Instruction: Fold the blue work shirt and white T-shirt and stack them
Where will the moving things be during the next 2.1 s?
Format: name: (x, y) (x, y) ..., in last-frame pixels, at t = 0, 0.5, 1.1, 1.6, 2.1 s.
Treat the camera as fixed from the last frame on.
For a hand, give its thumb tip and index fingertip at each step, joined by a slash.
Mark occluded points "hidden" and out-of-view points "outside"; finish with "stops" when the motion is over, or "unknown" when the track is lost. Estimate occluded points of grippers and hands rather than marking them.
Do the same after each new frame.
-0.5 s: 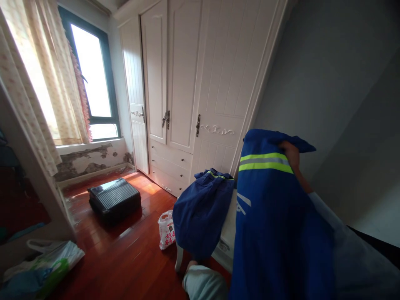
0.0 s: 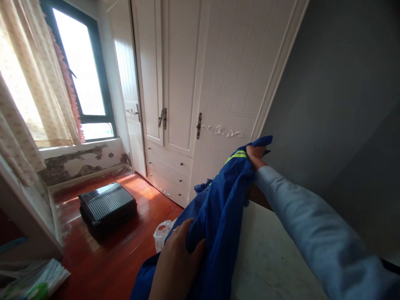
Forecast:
blue work shirt with reflective stripe: (216, 229) (217, 227) (207, 237) stops
left hand: (198, 240)/(190, 221) (212, 255)/(217, 232) outside unknown
right hand: (247, 152)/(256, 148) (231, 186)/(231, 189) (342, 246)/(336, 237) outside unknown

